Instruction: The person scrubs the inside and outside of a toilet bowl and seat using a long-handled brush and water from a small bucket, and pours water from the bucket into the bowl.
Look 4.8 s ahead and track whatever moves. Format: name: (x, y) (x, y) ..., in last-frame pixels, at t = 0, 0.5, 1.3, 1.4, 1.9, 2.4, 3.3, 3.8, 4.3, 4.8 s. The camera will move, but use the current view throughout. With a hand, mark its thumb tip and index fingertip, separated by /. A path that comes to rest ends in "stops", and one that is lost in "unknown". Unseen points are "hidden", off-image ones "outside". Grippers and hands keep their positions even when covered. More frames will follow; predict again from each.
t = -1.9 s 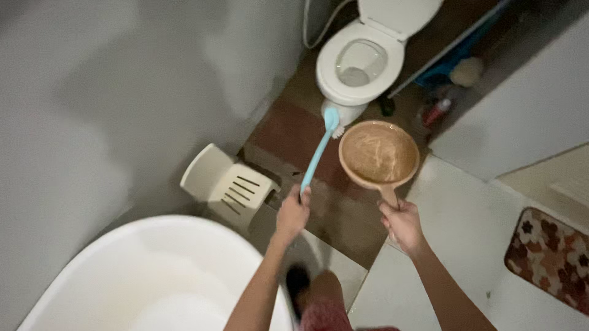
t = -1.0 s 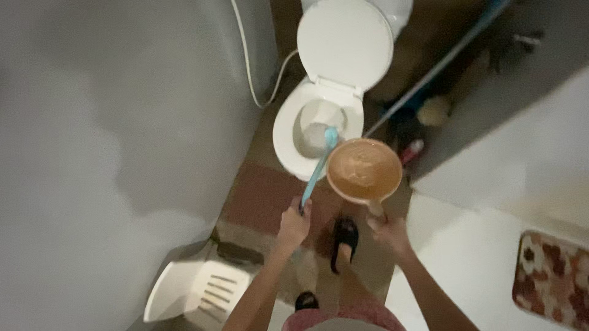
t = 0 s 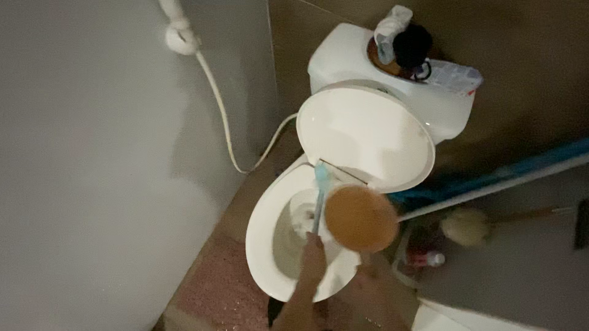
light blue long-handled brush: (318, 211) (330, 200) (330, 187) (315, 168) (331, 175) (332, 163) (399, 189) (429, 190) (405, 178) (396, 170)
orange-brown water dipper: (361, 219) (378, 195) (409, 187) (412, 194) (415, 189) (393, 178) (412, 175) (415, 179) (420, 185) (430, 191)
left hand: (314, 236)/(308, 232) (323, 221)/(318, 215) (332, 210)/(327, 206) (320, 193)/(315, 192) (339, 196)/(334, 197) (344, 177)/(346, 182) (420, 195)/(413, 192) (440, 212)/(444, 218) (416, 184)/(415, 180) (404, 168)/(403, 176)
right hand: (355, 256)/(355, 264) (373, 224)/(371, 235) (404, 218)/(401, 240) (411, 237)/(407, 249) (419, 228)/(417, 255) (409, 213)/(409, 218) (420, 198)/(425, 207) (431, 209)/(433, 215) (435, 222)/(441, 223) (435, 227)/(438, 236)

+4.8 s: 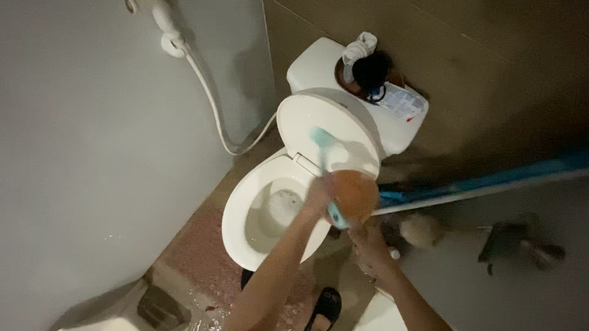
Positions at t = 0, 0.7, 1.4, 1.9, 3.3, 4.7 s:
light blue long-handled brush: (327, 175) (296, 189) (286, 190) (267, 198) (228, 239) (228, 303)
orange-brown water dipper: (352, 196) (339, 208) (337, 209) (317, 191) (274, 207) (249, 230)
left hand: (332, 174)/(333, 181) (292, 210)/(291, 213) (277, 212)/(262, 208) (268, 212)/(265, 218) (234, 277)/(224, 261) (240, 319)/(254, 322)
right hand: (351, 228)/(353, 236) (348, 237)/(356, 252) (341, 241)/(342, 246) (325, 229)/(332, 228) (286, 257)/(293, 249) (265, 274)/(273, 274)

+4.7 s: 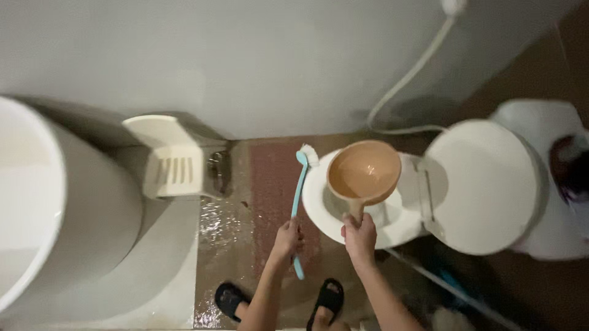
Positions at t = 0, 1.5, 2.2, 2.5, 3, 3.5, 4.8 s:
light blue long-handled brush: (297, 200) outside outside outside outside outside (210, 236)
orange-brown water dipper: (364, 175) outside outside outside outside outside hidden
left hand: (294, 216)/(298, 229) outside outside outside outside outside (202, 263)/(214, 248)
right hand: (346, 213)/(349, 219) outside outside outside outside outside (215, 262)/(216, 262)

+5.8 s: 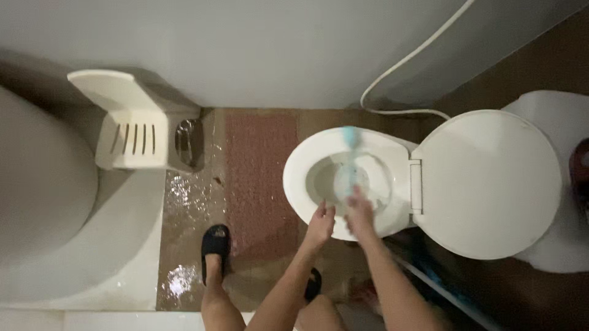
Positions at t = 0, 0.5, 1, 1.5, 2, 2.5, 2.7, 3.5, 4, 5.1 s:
light blue long-handled brush: (352, 173) (325, 182) (313, 182) (302, 221) (305, 231) (303, 222) (304, 183) (382, 174) (390, 187) (444, 211)
left hand: (332, 210)/(322, 205) (332, 215)/(323, 213) (315, 218)/(309, 218) (328, 242)/(326, 237) (331, 253)/(316, 242) (325, 247)/(313, 235) (316, 206)/(311, 197) (379, 196)/(375, 187) (387, 213)/(381, 205) (424, 253)/(421, 233)
right hand: (347, 202)/(352, 188) (342, 202)/(338, 199) (325, 210)/(323, 206) (325, 239)/(322, 238) (325, 260)/(320, 245) (322, 243)/(318, 241) (316, 202)/(312, 202) (382, 195)/(374, 194) (393, 205)/(377, 209) (432, 266)/(438, 248)

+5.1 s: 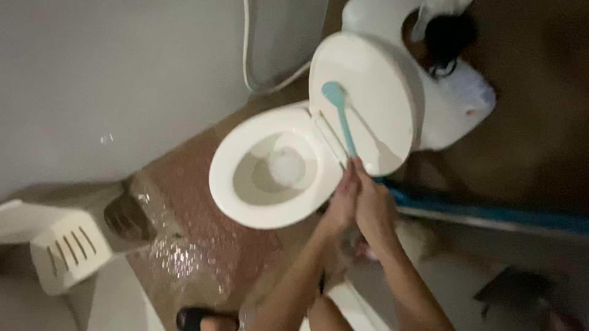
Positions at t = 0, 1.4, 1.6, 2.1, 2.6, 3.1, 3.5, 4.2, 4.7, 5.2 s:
light blue long-handled brush: (348, 138) (364, 168) (362, 122) (365, 118) (373, 154) (355, 164) (346, 150) (320, 160) (284, 199) (325, 228)
left hand: (354, 179)/(349, 165) (374, 175)/(394, 186) (366, 160)/(379, 144) (376, 143)/(405, 160) (387, 162)/(400, 174) (367, 168)/(383, 173) (363, 179)/(354, 166) (331, 177)/(332, 178) (314, 217)/(302, 214) (347, 260)/(341, 252)
right hand: (360, 186)/(360, 169) (373, 191)/(378, 192) (384, 176)/(388, 180) (398, 168)/(397, 160) (397, 174)/(399, 165) (373, 183)/(377, 183) (356, 169)/(355, 175) (337, 182)/(327, 187) (314, 211)/(304, 215) (345, 251)/(337, 253)

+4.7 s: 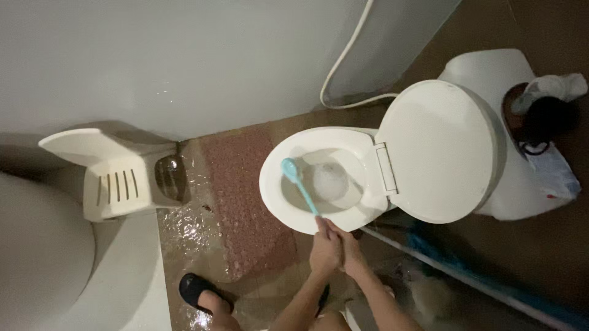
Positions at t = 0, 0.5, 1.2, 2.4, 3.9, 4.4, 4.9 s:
light blue long-handled brush: (308, 200) (335, 244) (316, 259) (289, 242) (277, 200) (270, 203) (284, 197)
left hand: (331, 230)/(319, 222) (348, 284)/(344, 273) (337, 295)/(331, 284) (302, 281)/(301, 275) (290, 223)/(287, 220) (286, 227)/(282, 217) (286, 202)/(291, 217)
right hand: (333, 224)/(321, 224) (347, 273)/(338, 272) (351, 297)/(343, 289) (306, 269)/(296, 279) (293, 219)/(287, 222) (288, 219)/(279, 222) (292, 204)/(283, 208)

